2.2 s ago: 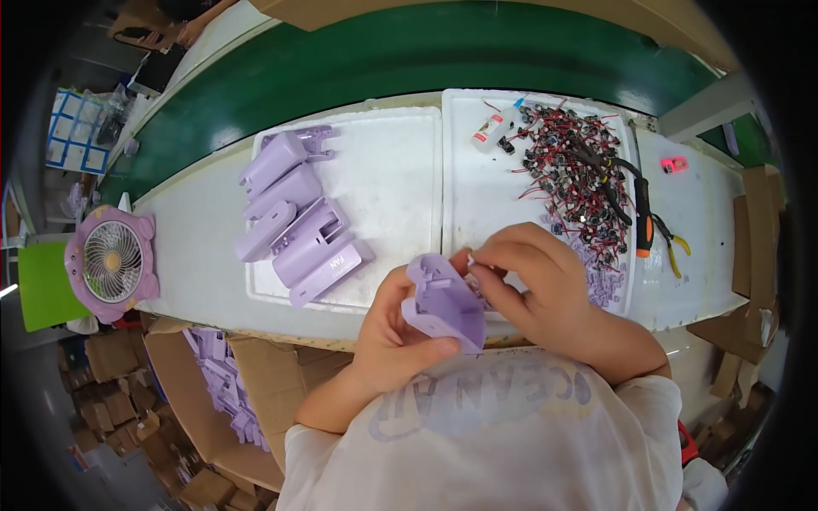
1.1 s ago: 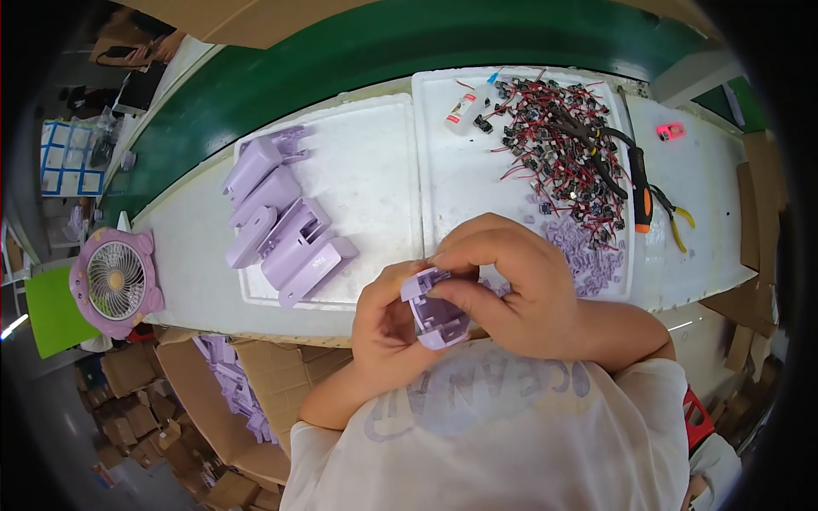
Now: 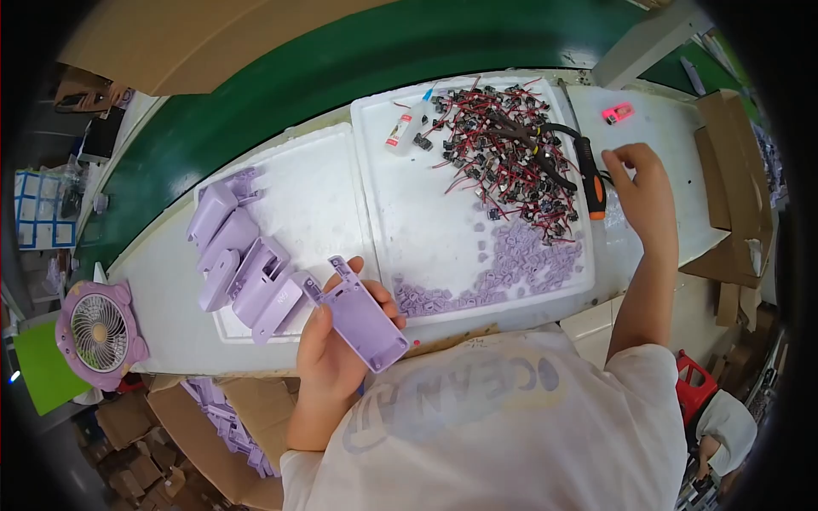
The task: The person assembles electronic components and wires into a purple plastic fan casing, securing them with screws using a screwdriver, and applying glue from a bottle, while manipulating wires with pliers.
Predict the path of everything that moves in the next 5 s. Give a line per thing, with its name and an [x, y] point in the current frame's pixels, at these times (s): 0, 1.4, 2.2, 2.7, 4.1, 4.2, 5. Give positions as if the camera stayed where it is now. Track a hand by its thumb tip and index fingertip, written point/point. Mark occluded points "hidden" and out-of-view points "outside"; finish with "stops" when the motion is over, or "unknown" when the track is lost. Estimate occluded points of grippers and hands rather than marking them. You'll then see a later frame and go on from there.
purple plastic fan casing: [362, 321] [372, 320] [366, 353] [376, 360] [384, 349] stops
black-handled long-nose pliers: [537, 141] [556, 137] [434, 309] [446, 338] [444, 300] [444, 300] [455, 303]
left hand: [316, 310]/[354, 260] [339, 338]/[353, 257] [418, 378]/[342, 313] [422, 378]/[352, 361] [427, 380]/[366, 290] [428, 380]/[367, 290] [435, 383]/[383, 302]
right hand: [606, 156]/[612, 158] [557, 165]/[573, 161] [497, 332]/[485, 320] [498, 332]/[443, 298] [513, 313]/[440, 257] [512, 312]/[440, 257] [494, 305]/[439, 275]

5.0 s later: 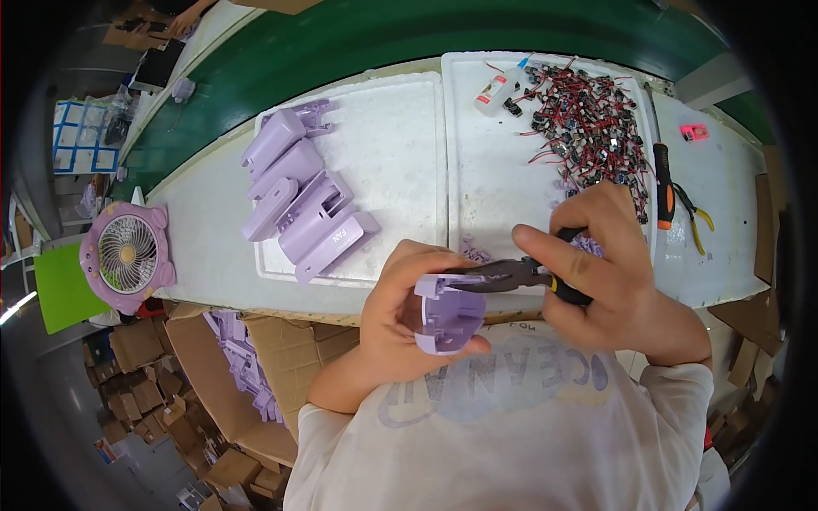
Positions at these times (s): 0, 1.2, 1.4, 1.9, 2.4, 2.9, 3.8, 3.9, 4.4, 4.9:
purple plastic fan casing: [450, 313] [448, 309] [447, 308] [450, 283] [494, 272] [416, 276] [400, 247] [381, 242] [420, 245] [447, 271]
black-handled long-nose pliers: [536, 272] [534, 272] [531, 272] [526, 251] [554, 230] [633, 149] [623, 156] stops
left hand: [488, 355]/[457, 256] [488, 351]/[464, 254] [486, 349]/[465, 252] [486, 338]/[458, 235] [489, 304]/[461, 208] [359, 235]/[407, 179] [438, 277]/[431, 222] [414, 271]/[409, 220] [445, 277]/[447, 239] [473, 314]/[485, 242]
right hand: [563, 287]/[525, 238] [556, 280]/[524, 238] [552, 280]/[524, 239] [549, 261]/[520, 226] [567, 262]/[543, 221] [633, 164]/[633, 133] [509, 244]/[509, 235] [518, 257]/[522, 248] [525, 275]/[527, 268] [527, 254]/[531, 242]

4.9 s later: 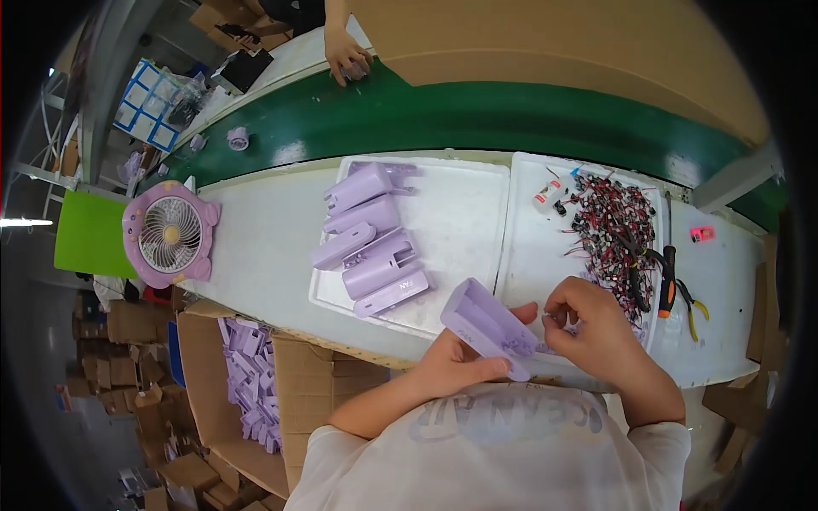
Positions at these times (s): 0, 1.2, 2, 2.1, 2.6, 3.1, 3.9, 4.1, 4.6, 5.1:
purple plastic fan casing: [488, 327] [477, 360] [489, 372] [489, 367] [476, 306] [465, 302] stops
glue bottle with blue tip: [551, 193] [551, 193] [551, 193] [551, 193] [551, 193] [542, 182] [591, 305] [586, 306] [578, 307] [579, 310]
small purple plastic button: [547, 314] [523, 330] hidden hidden hidden hidden hidden hidden hidden hidden
left hand: [506, 363]/[520, 310] [525, 388]/[516, 315] [527, 384]/[522, 316] [525, 384]/[522, 319] [486, 333]/[492, 304] [462, 321]/[483, 298] [475, 334]/[492, 297] [474, 339]/[492, 299] [473, 338]/[491, 307] [475, 333]/[492, 296]
right hand: [551, 324]/[556, 314] [537, 339]/[539, 329] [541, 334]/[544, 318] [544, 335]/[547, 324] [546, 280]/[547, 276] [552, 195]/[556, 181] [545, 335]/[541, 312] [538, 325]/[538, 311] [530, 322]/[533, 313] [527, 325]/[532, 316]

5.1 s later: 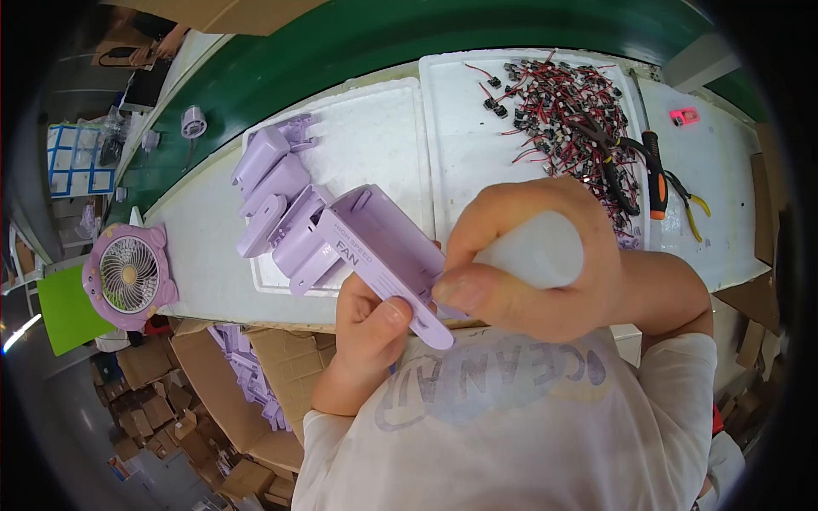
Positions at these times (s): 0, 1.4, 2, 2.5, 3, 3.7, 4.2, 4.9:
purple plastic fan casing: [386, 259] [374, 267] [411, 277] [427, 286] [431, 280] [445, 291] stops
glue bottle with blue tip: [532, 253] [437, 79] stops
small circuit board with red wires: hidden hidden hidden hidden [512, 216] [469, 246] [448, 244] hidden
left hand: [393, 308]/[424, 242] [348, 276]/[356, 225] [380, 269]/[420, 222] [405, 289]/[438, 234] [402, 269]/[459, 218] [394, 263]/[479, 250] [408, 265]/[469, 245] [401, 236]/[468, 233]
right hand: [451, 293]/[458, 276] [542, 153]/[548, 148] [594, 158]/[599, 153] [537, 149]/[526, 135] [530, 188]/[520, 180] [483, 245]/[464, 223] [463, 245]/[441, 220] [466, 230]/[432, 208]

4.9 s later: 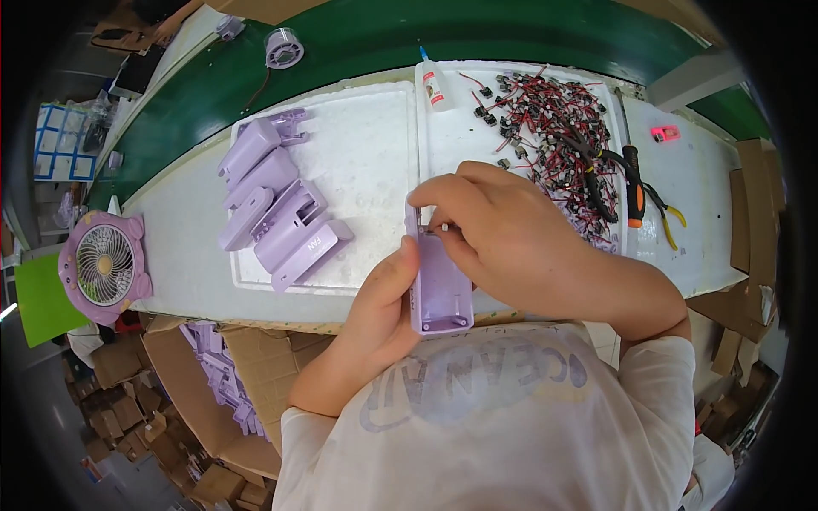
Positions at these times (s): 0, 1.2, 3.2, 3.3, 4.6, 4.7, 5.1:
purple plastic fan casing: [440, 278] [518, 29] [643, 55] stops
purple plastic fan casing: [312, 254] [312, 254] [444, 242] [444, 242] [403, 267] [396, 260] [396, 263]
left hand: [390, 232]/[453, 233] [428, 490]/[427, 459] [449, 280]/[413, 201] [449, 281]/[413, 202] [380, 262]/[415, 206] [354, 231]/[429, 201] [377, 226]/[426, 209]
right hand: [453, 229]/[423, 204] [539, 35]/[544, 32] [475, 254]/[464, 254] [479, 253]/[468, 252] [645, 170]/[649, 177] [633, 173]/[645, 183] [628, 181]/[641, 189]

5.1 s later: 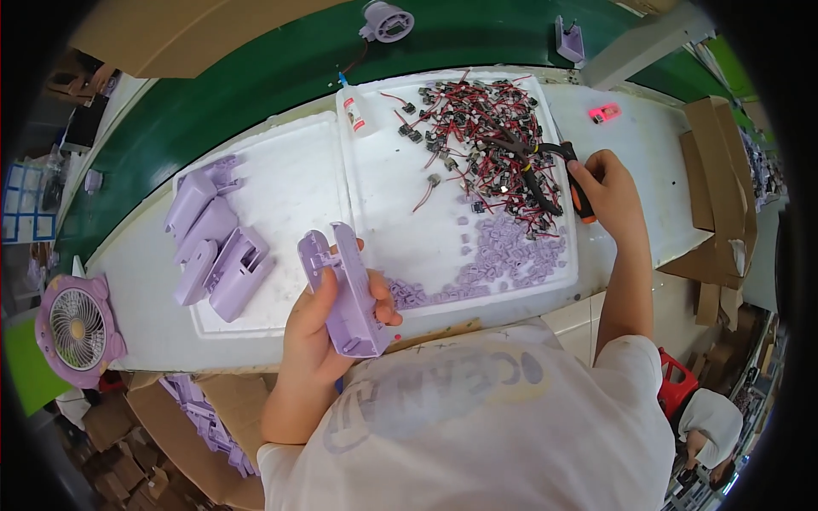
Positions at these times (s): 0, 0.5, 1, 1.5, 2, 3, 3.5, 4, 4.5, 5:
purple plastic fan casing: [345, 293] [341, 294] [326, 312] [329, 322] [321, 321] [288, 308] [285, 319] [290, 319] [312, 336] [358, 371]
black and orange screwdriver: [571, 162] [594, 141] [435, 299] [436, 325] [430, 329] [405, 320] [415, 328] [427, 320] [456, 326] [505, 351]
left hand: [313, 266]/[359, 240] [326, 270]/[358, 255] [296, 287]/[349, 282] [331, 311]/[339, 294] [339, 308]/[331, 307] [302, 297]/[305, 301] [304, 315]/[302, 310] [307, 313]/[300, 306] [334, 338]/[325, 330] [375, 379]/[367, 360]
right hand: [569, 168]/[585, 173] [604, 176]/[604, 147] [536, 297]/[510, 256] [511, 317]/[477, 281] [485, 324]/[453, 289] [470, 336]/[435, 287] [474, 344]/[440, 295] [479, 339]/[440, 295] [509, 339]/[462, 296] [552, 375]/[514, 331]

